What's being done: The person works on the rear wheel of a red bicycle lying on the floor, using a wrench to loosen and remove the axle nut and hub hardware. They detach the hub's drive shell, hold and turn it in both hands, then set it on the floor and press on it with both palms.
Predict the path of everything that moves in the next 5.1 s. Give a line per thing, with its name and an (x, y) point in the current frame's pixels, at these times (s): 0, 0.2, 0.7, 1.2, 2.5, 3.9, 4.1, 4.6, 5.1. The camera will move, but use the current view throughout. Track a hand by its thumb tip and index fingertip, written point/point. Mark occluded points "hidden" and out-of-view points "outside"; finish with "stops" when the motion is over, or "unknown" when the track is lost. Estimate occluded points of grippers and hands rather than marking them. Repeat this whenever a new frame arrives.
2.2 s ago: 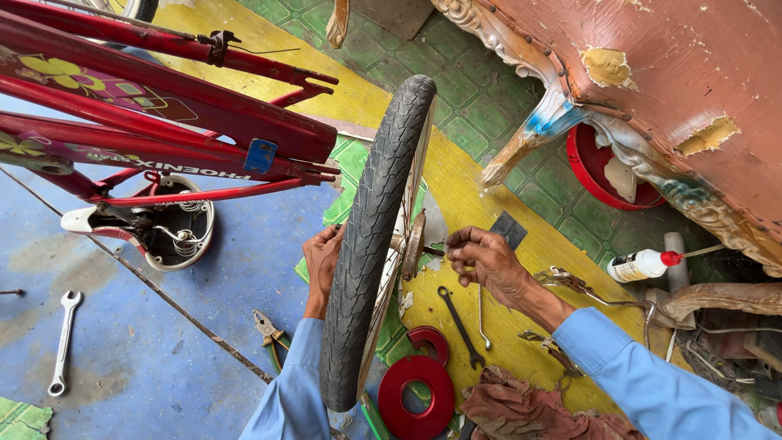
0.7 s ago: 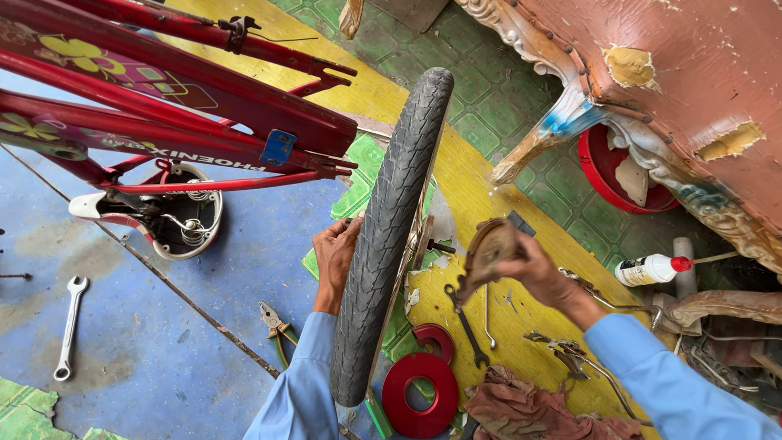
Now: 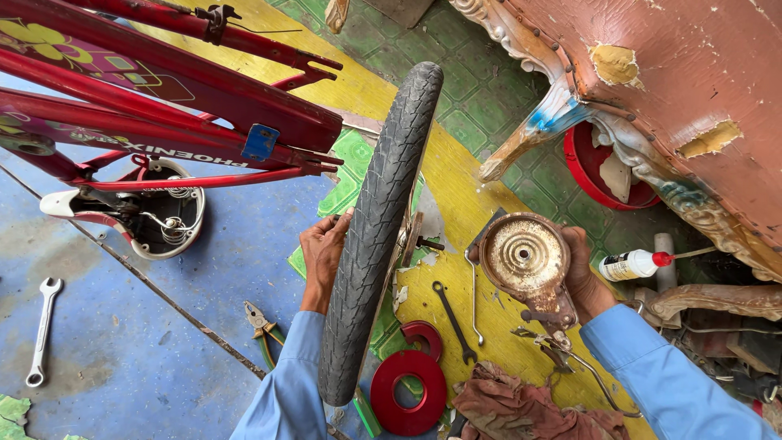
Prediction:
rusty round metal hub shell with arm: (525, 259) (524, 259) (505, 260) (475, 269) (436, 291) stops
right hand: (569, 215)/(517, 222) (567, 217)/(511, 225) (541, 235)/(490, 232) (465, 270)/(468, 253) (459, 244)/(448, 241) (447, 257)/(443, 244) (447, 258)/(443, 246) (453, 239)/(444, 268) (460, 240)/(442, 268)

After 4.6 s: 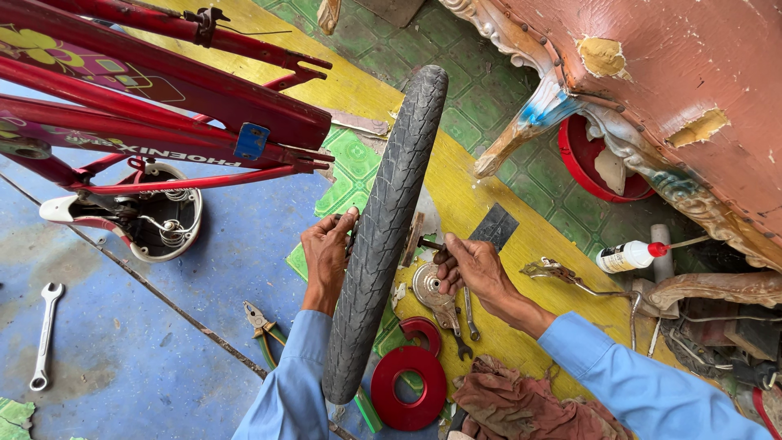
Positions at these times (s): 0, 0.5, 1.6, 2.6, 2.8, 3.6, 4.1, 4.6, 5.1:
bicycle wheel with white rim and black tire: (386, 235) (389, 235) (389, 235) (400, 236) (401, 236) (400, 235) (402, 236) (422, 233) (442, 195)
left hand: (352, 210)/(356, 227) (354, 210)/(357, 227) (355, 210)/(356, 227) (361, 209)/(360, 229) (361, 209)/(359, 229) (360, 209)/(358, 229) (362, 209)/(359, 230) (381, 201)/(384, 218) (390, 194)/(396, 208)
right hand: (450, 235)/(441, 264) (457, 236)/(440, 264) (460, 234)/(444, 257) (454, 236)/(441, 261) (452, 244)/(445, 256) (455, 244)/(447, 254) (451, 242)/(444, 255) (466, 238)/(477, 169) (481, 153)/(493, 109)

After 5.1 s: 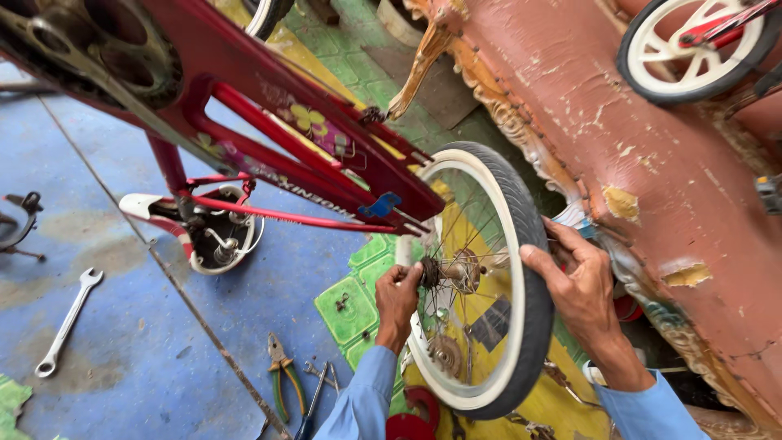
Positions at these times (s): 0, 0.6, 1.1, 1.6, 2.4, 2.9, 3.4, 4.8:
bicycle wheel with white rim and black tire: (472, 276) (490, 257) (505, 228) (520, 211) stops
rusty round metal hub shell with arm: (446, 356) (446, 356) (446, 356) (446, 356) (435, 360) (454, 326) (481, 312) (494, 322)
left hand: (420, 263)/(420, 276) (407, 305)/(390, 297) (379, 321)/(367, 305) (355, 320)/(335, 300) (355, 331)/(334, 307) (406, 296)/(430, 306) (421, 270)/(477, 268) (414, 276)/(494, 281)
right hand: (526, 252)/(536, 219) (574, 197)/(584, 183) (561, 194)/(583, 167) (522, 247)/(524, 235) (432, 414)/(447, 375) (467, 376)/(453, 372) (514, 344)/(480, 341) (536, 346)/(493, 367)

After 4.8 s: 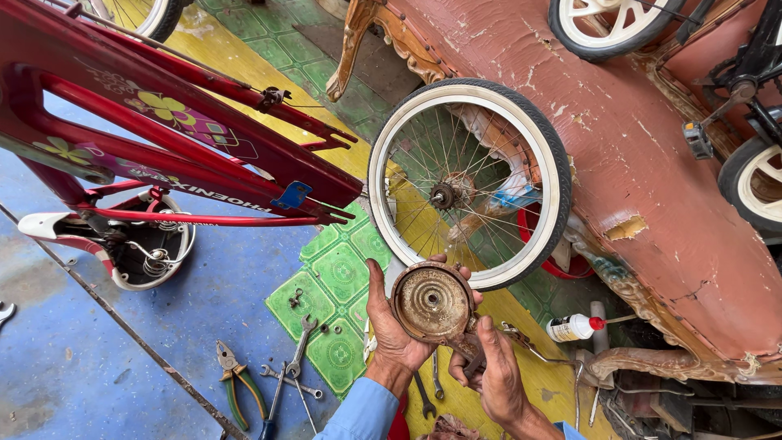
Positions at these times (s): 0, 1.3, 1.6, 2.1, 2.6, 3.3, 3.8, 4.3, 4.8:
rusty round metal hub shell with arm: (433, 303) (469, 289) (467, 290) (456, 305) (454, 308) (456, 299) (463, 303) stops
left hand: (362, 264)/(442, 258) (442, 281)/(437, 281) (438, 280)/(433, 286) (433, 276)/(427, 270) (434, 276)/(425, 275) (435, 271)/(429, 261) (439, 277)/(437, 268) stops
right hand: (490, 317)/(453, 342) (506, 318)/(491, 316) (505, 318)/(491, 321) (508, 304)/(480, 328) (506, 306)/(479, 329) (517, 306)/(480, 317) (527, 309)/(491, 315) (526, 303)/(500, 327) (520, 304)/(495, 325)

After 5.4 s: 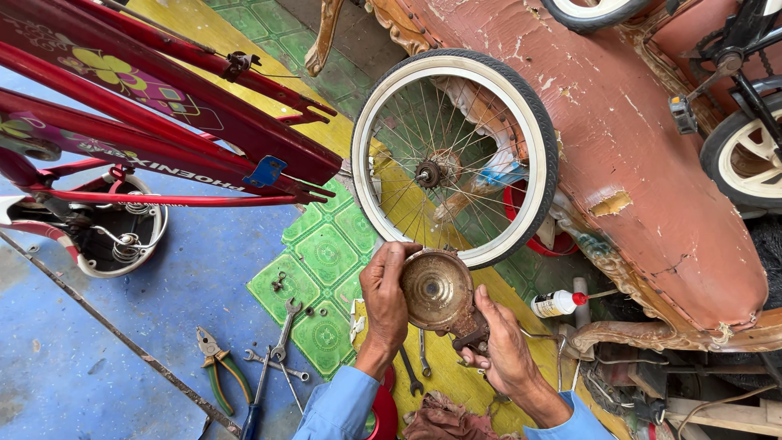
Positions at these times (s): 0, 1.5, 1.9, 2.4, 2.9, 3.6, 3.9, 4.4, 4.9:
rusty round metal hub shell with arm: (436, 292) (448, 279) (444, 278) (442, 275) (410, 281) (405, 279) (404, 280) (408, 281) (413, 282)
left hand: (394, 247)/(417, 251) (418, 248)/(423, 254) (414, 248)/(425, 253) (418, 253)/(424, 241) (377, 253)/(425, 240) (367, 251)/(420, 242) (361, 250)/(421, 243) (362, 244)/(425, 242) (396, 257)/(409, 244)
right hand: (487, 287)/(454, 311) (458, 309)/(468, 284) (453, 310)/(461, 281) (444, 313)/(451, 277) (420, 346)/(450, 272) (418, 356)/(449, 274) (418, 352)/(450, 271) (417, 347)/(439, 271) (415, 346)/(433, 269)

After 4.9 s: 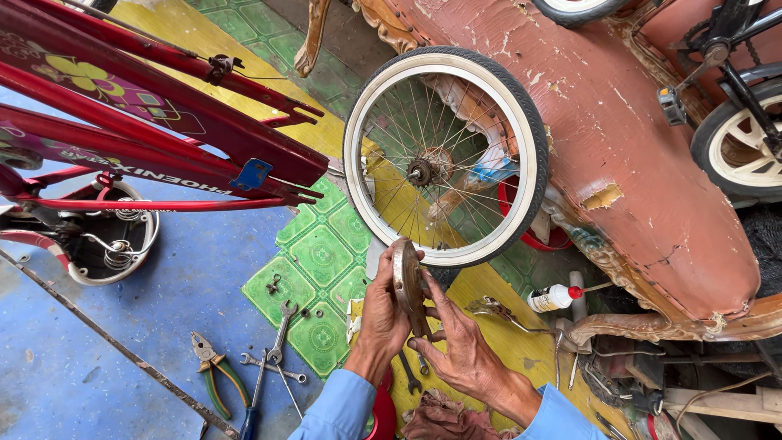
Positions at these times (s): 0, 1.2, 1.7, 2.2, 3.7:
rusty round metal hub shell with arm: (408, 281) (429, 279) (423, 283) (420, 284) (428, 283)
left hand: (391, 256)/(404, 243) (383, 249)/(408, 251) (374, 252)/(435, 247) (364, 250)/(434, 242) (396, 255)/(434, 257)
right hand: (411, 345)/(427, 267) (447, 319)/(426, 304) (444, 323)/(421, 309) (440, 328)/(418, 311) (427, 321)/(417, 305)

